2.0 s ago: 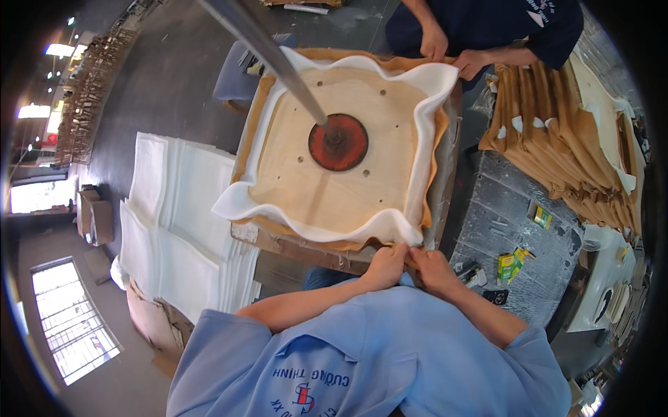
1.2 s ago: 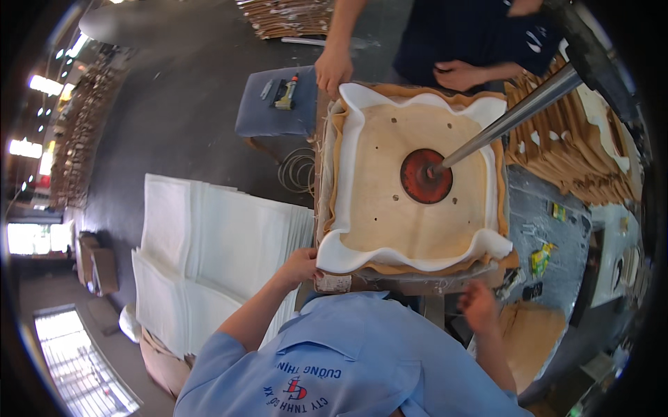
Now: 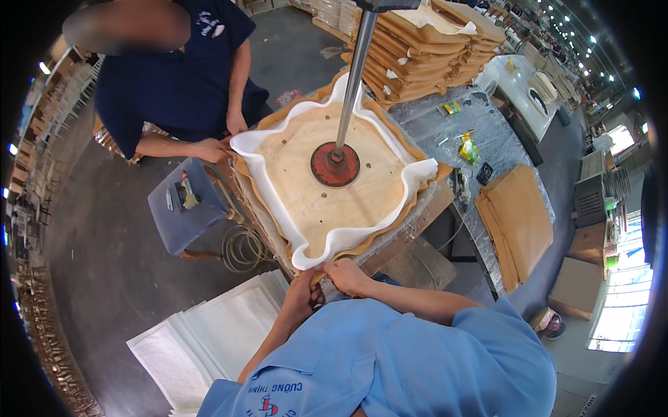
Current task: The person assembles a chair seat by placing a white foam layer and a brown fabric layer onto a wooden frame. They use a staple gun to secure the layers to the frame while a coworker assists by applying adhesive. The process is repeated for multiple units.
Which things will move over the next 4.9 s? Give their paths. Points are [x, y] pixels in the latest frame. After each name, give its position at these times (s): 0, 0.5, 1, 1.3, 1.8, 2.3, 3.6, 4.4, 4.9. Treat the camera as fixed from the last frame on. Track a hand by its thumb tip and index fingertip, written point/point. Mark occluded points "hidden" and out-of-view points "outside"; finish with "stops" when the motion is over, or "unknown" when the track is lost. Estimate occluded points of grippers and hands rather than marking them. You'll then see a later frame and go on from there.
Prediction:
gray and black pneumatic staple gun: [461, 185] [461, 185] [461, 185] [461, 185] [461, 185] [461, 185] [472, 187] [438, 206] [420, 184]
left hand: [310, 266]/[318, 279] [368, 257]/[352, 244] [361, 255]/[345, 261] [386, 242]/[374, 242] [389, 236]/[375, 238] [364, 249]/[351, 252] [395, 232]/[389, 224] [390, 206]/[382, 206] [397, 196]/[392, 198]
right hand: [319, 263]/[328, 280] [375, 239]/[372, 233] [377, 240]/[374, 238] [400, 230]/[396, 227] [402, 227]/[396, 224] [418, 201]/[414, 202] [467, 190]/[476, 186] [431, 220]/[427, 215] [413, 195]/[415, 197]

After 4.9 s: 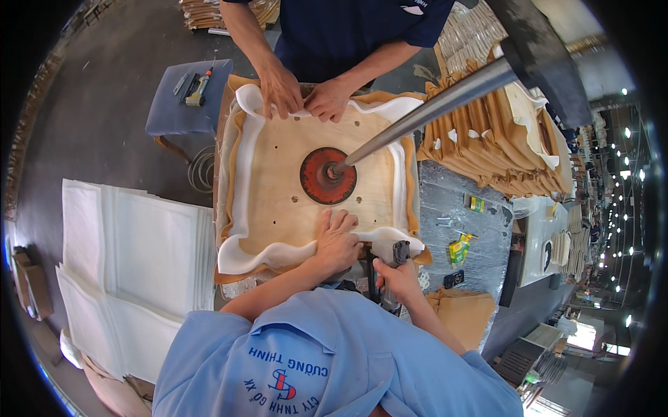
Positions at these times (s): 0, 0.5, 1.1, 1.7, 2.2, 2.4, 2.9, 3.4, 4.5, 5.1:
gray and black pneumatic staple gun: [388, 257] [390, 253] [388, 252] [385, 246] [387, 248] [380, 265] [334, 271] [325, 267] [387, 254] [384, 260]
left hand: [361, 247]/[355, 244] [364, 247]/[358, 244] [363, 247]/[358, 243] [299, 269]/[296, 260] [299, 263]/[292, 259] [301, 256]/[292, 255] [305, 252]/[299, 252] [302, 250]/[297, 249] [359, 246]/[353, 244] [355, 248]/[348, 244]
right hand: [374, 260]/[375, 262] [374, 258]/[378, 260] [371, 257]/[377, 259] [368, 250]/[375, 253] [370, 254]/[378, 255] [359, 270]/[365, 270] [311, 271]/[315, 279] [303, 268]/[318, 262] [371, 255]/[374, 257] [366, 259]/[371, 263]

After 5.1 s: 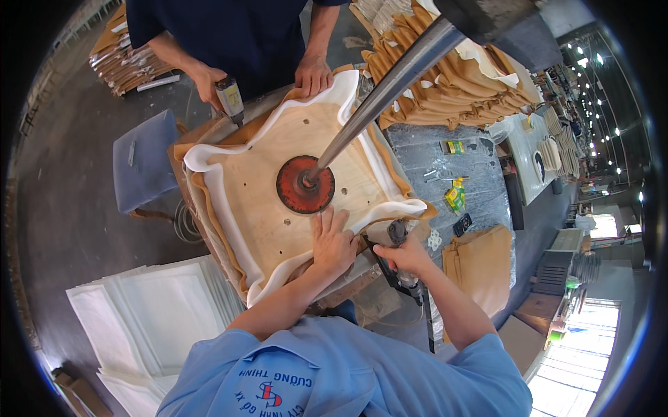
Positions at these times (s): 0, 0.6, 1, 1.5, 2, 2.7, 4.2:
gray and black pneumatic staple gun: [390, 240] [385, 240] [378, 241] [375, 245] [373, 252] [375, 256] [364, 258]
left hand: [359, 240]/[351, 239] [353, 245]/[349, 242] [352, 251]/[347, 245] [351, 250]/[345, 246] [346, 253]/[341, 248] [337, 257]/[331, 250] [332, 254]/[329, 253]
right hand: [374, 248]/[380, 249] [370, 251]/[376, 247] [363, 249]/[370, 245] [360, 255]/[367, 252] [358, 263]/[365, 260] [360, 266]/[364, 261] [350, 268]/[357, 264]

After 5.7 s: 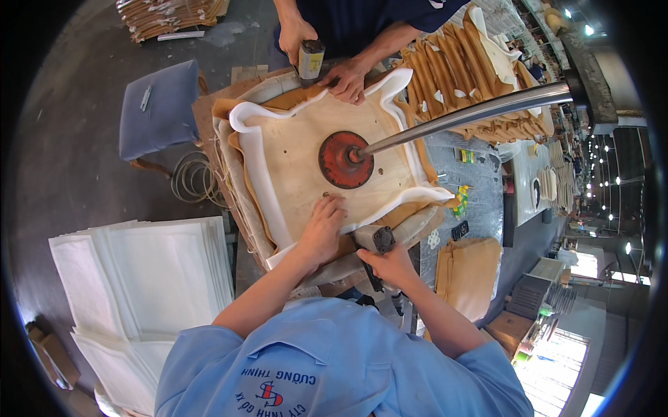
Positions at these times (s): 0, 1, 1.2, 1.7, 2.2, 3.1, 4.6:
gray and black pneumatic staple gun: [375, 245] [373, 249] [368, 247] [365, 252] [361, 255] [379, 260] [369, 247]
left hand: [335, 228]/[345, 216] [329, 296]/[334, 278] [325, 294]/[331, 277] [319, 296]/[323, 283] [315, 294]/[319, 281] [335, 301]/[339, 285] [282, 248]/[272, 228]
right hand: [359, 253]/[367, 256] [355, 253]/[363, 241] [354, 255]/[365, 236] [352, 259]/[367, 233] [346, 262]/[362, 236] [361, 264]/[365, 256] [354, 257]/[363, 234]

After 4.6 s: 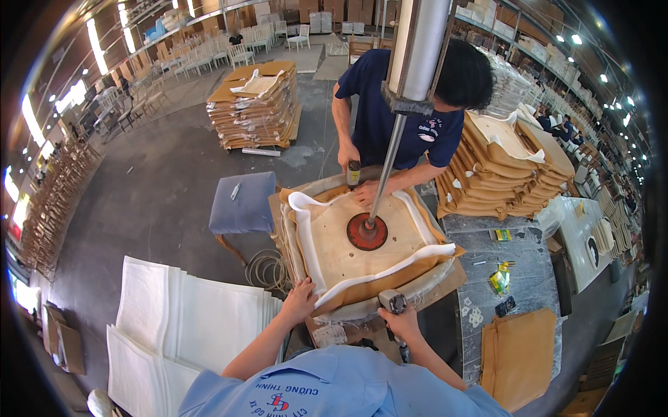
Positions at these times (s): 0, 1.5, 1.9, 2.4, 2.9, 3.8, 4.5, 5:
gray and black pneumatic staple gun: [392, 305] [395, 305] [403, 304] [406, 330] [421, 318] [429, 310] [426, 290] [425, 289]
right hand: [378, 312]/[389, 295] [380, 311]/[390, 295] [385, 309]/[395, 296] [391, 335]/[401, 315] [407, 317]/[416, 310] [416, 311]/[421, 312] [415, 293]/[418, 297] [413, 292]/[418, 296]

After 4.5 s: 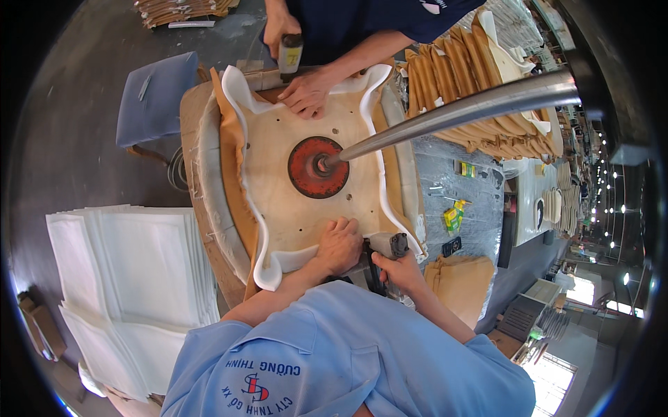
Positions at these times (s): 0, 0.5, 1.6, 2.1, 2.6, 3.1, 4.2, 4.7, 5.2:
gray and black pneumatic staple gun: [386, 251] [386, 250] [346, 267] [335, 266] [365, 280] [383, 260] [378, 248] [372, 250] [367, 252]
left hand: [360, 245]/[357, 244] [360, 248]/[358, 245] [309, 255]/[305, 254] [311, 257]/[307, 256] [336, 253]/[336, 239] [357, 248]/[357, 234] [350, 244]/[346, 240] [344, 247]/[340, 242] [337, 247]/[332, 239]
right hand: [373, 254]/[375, 256] [371, 252]/[376, 256] [331, 270]/[336, 272] [315, 267]/[322, 268] [348, 277]/[352, 276] [368, 262]/[371, 263] [361, 250]/[371, 246] [354, 255]/[365, 249] [347, 259]/[357, 253]

